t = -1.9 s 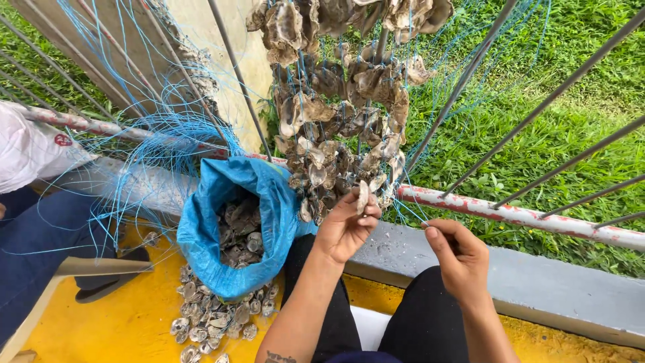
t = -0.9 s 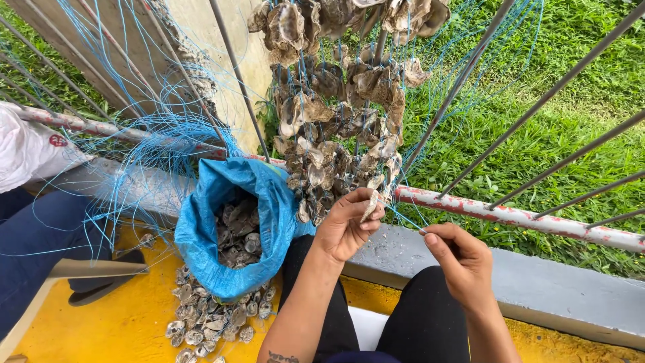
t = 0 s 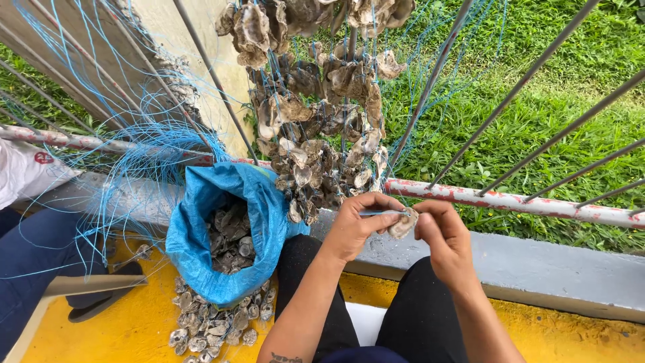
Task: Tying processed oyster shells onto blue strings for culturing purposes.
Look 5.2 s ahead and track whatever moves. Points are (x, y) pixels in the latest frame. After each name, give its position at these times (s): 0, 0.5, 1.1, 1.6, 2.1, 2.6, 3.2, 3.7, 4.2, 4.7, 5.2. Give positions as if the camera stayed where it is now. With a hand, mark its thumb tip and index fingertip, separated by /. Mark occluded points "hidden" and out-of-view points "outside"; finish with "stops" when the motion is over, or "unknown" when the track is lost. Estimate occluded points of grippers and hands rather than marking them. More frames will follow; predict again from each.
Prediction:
small white oyster shell: (402, 223) (395, 224) (375, 206) (372, 194) (372, 195) (367, 197) (366, 196) (369, 201) (369, 200) (372, 201) (361, 209)
blue string: (388, 213) (391, 211) (391, 213) (385, 208) (386, 209) (380, 204) (378, 201) (382, 207) (385, 209) (385, 214) (378, 227)
left hand: (395, 217)/(400, 209) (419, 234)/(409, 208) (387, 208)/(378, 200) (370, 188)/(362, 179) (367, 189)/(363, 180) (368, 208)/(370, 203) (372, 213)/(371, 205) (383, 223)/(383, 215) (385, 223)/(381, 215) (379, 219)/(378, 213) (377, 219)/(371, 217)
right hand: (423, 219)/(417, 209) (411, 221)/(410, 220) (422, 223)/(417, 220) (398, 215)/(393, 215) (403, 213)/(397, 215) (387, 199)/(384, 192) (387, 207)/(379, 196) (387, 208)/(381, 204) (395, 208)/(391, 209) (392, 224)/(389, 226) (384, 264)/(379, 258)

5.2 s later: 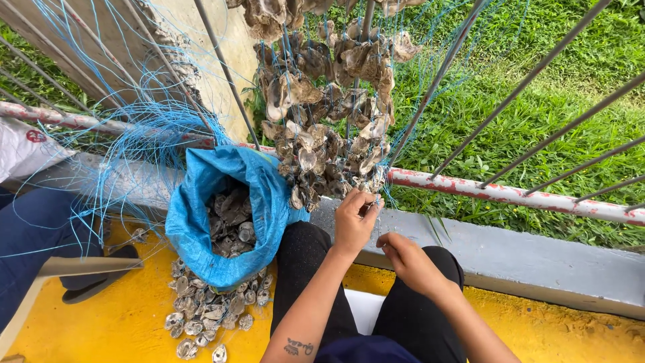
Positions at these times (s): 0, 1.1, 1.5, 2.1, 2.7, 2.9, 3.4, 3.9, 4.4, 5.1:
round oyster shell: hidden hidden hidden hidden hidden (254, 233) (241, 213) (225, 206) (233, 210) hidden
blue string: (381, 213) (386, 207) (386, 207) (401, 218) (398, 221) (399, 219) (407, 214) (416, 220) (408, 216) (404, 211)
left hand: (380, 204)/(375, 202) (376, 220)/(386, 207) (387, 217)/(388, 211) (244, 227)/(243, 220) (248, 240)/(229, 229) (262, 233)/(234, 226) (243, 219)/(233, 216) (215, 212)/(215, 204) (231, 210)/(226, 204) (241, 233)/(246, 228)
right hand: (386, 250)/(380, 244) (392, 224)/(390, 219) (400, 220)/(398, 210) (426, 220)/(424, 209) (422, 223)/(419, 216) (420, 224)/(416, 216) (425, 221)/(421, 213) (431, 217)/(427, 209) (422, 219)/(413, 217) (413, 225)/(406, 217)

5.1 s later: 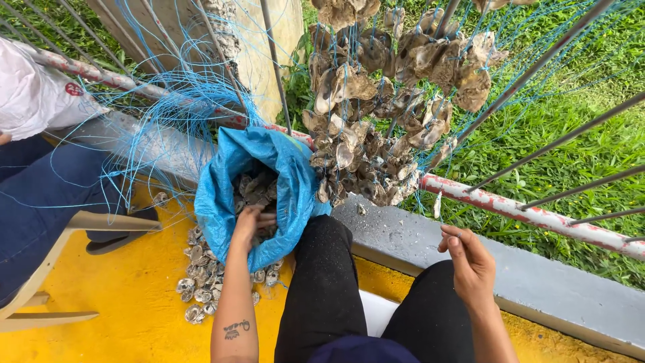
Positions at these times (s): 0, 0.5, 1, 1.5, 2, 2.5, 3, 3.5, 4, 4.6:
large rough oyster shell: hidden hidden hidden hidden hidden (248, 190) (244, 182) (252, 176) (247, 163) (352, 201)
blue string: (441, 223) (441, 224) (443, 226) (443, 228) (446, 227) (442, 226) (437, 224) (423, 220) (424, 222) (456, 232)
left hand: (258, 213)/(264, 208) (265, 232)/(260, 222) (256, 228)/(248, 223) (255, 225)/(254, 221) (250, 230)/(245, 226) (245, 196)/(234, 182) (233, 185)/(238, 183) (246, 179)/(246, 174) (237, 165)/(232, 161) (340, 183)/(333, 166)
right hand: (450, 240)/(443, 230) (450, 242)/(444, 230) (453, 243)/(445, 232) (454, 243)/(447, 233) (457, 244)/(450, 234) (452, 243)/(443, 233) (446, 240)/(438, 231) (426, 238)/(418, 231) (437, 236)/(428, 227) (469, 238)/(463, 227)

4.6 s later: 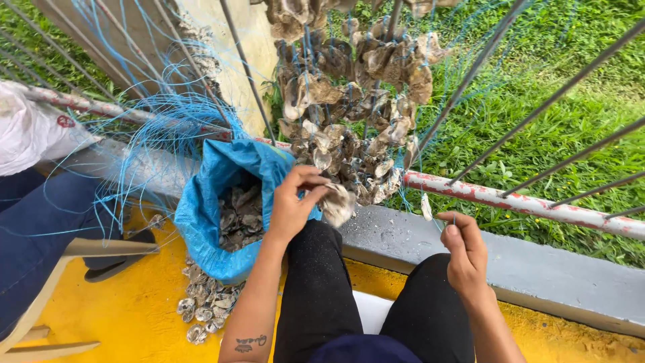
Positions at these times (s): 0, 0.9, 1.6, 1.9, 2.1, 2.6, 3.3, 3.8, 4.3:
large rough oyster shell: (337, 204) (425, 242) (419, 250) (430, 241) (424, 241) (408, 263) (400, 267) (391, 282) (408, 253)
blue string: (437, 225) (444, 217) (441, 224) (446, 225) (437, 228) (434, 238) (460, 233) (418, 204) (417, 229)
left hand: (323, 188)/(316, 172) (433, 219)/(438, 194) (436, 225)/(432, 209) (426, 229)/(424, 221) (422, 236)/(419, 231) (404, 246)/(403, 242) (402, 248)/(399, 244) (433, 249)/(451, 239) (423, 203)/(416, 203)
right hand: (450, 229)/(443, 220) (449, 234)/(444, 228) (442, 242)/(442, 231) (445, 241)/(450, 231) (439, 242)/(439, 235) (418, 262)/(420, 245) (409, 256)/(411, 249) (402, 278)/(391, 268) (421, 256)/(421, 246)

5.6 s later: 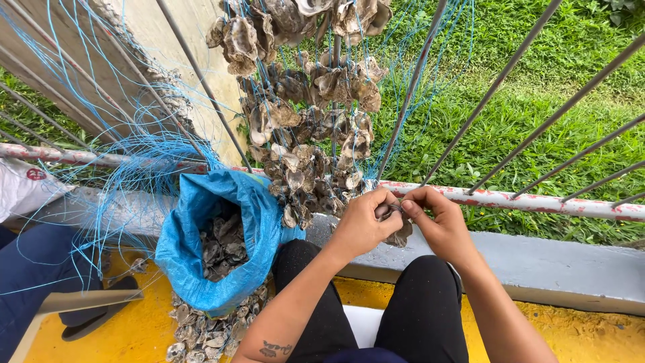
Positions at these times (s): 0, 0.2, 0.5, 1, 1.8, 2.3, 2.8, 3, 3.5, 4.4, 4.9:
large rough oyster shell: (397, 226) (402, 227) (403, 220) (399, 211) (382, 209) (385, 201) (384, 196) (381, 185) (383, 200) (392, 216) (392, 196)
blue string: (396, 205) (394, 205) (400, 202) (395, 196) (388, 188) (387, 187) (384, 187) (383, 191) (385, 193) (394, 190) (399, 187)
left hand: (401, 216)/(394, 211) (402, 211)/(395, 205) (398, 208)/(400, 195) (392, 197)/(389, 191) (385, 189)/(388, 187) (381, 190)/(378, 189) (374, 192)/(368, 194) (370, 194)/(366, 198) (365, 197)/(361, 198) (391, 198)/(389, 192) (394, 196)/(392, 189)
right hand: (406, 206)/(407, 204) (406, 201)/(404, 202) (408, 196)/(404, 196) (407, 203)/(410, 188) (394, 201)/(393, 190) (399, 191)/(398, 187) (396, 189)/(400, 183) (403, 184)/(406, 179) (401, 189)/(406, 185) (400, 194)/(401, 187) (404, 192)/(406, 182)

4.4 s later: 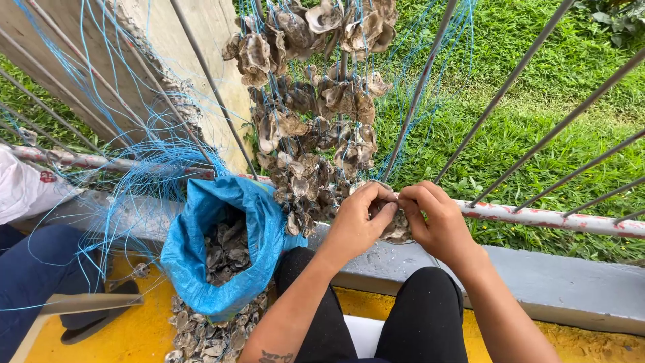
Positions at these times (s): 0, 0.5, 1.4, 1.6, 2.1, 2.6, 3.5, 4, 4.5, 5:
large rough oyster shell: (395, 224) (395, 205) (403, 218) (402, 217) (391, 217) (387, 212) (389, 204) (382, 199) (381, 263) hidden
blue string: (397, 199) (402, 196) (401, 192) (400, 191) (391, 202) (390, 199) (395, 198) (391, 195) (389, 220) (388, 223)
left hand: (395, 206)/(392, 201) (397, 205)/(395, 198) (393, 205)/(400, 194) (388, 207)/(397, 193) (382, 197)/(381, 200) (385, 199)/(381, 201) (386, 211)/(381, 210) (382, 216)/(379, 216) (383, 237)/(379, 234) (365, 261)/(371, 249)
right hand: (403, 203)/(404, 196) (406, 201)/(409, 191) (415, 200)/(408, 196) (415, 200)/(408, 195) (407, 215)/(403, 205) (397, 209)/(397, 203) (401, 195)/(406, 192) (396, 197)/(402, 192) (376, 252)/(378, 242) (369, 269)/(373, 268)

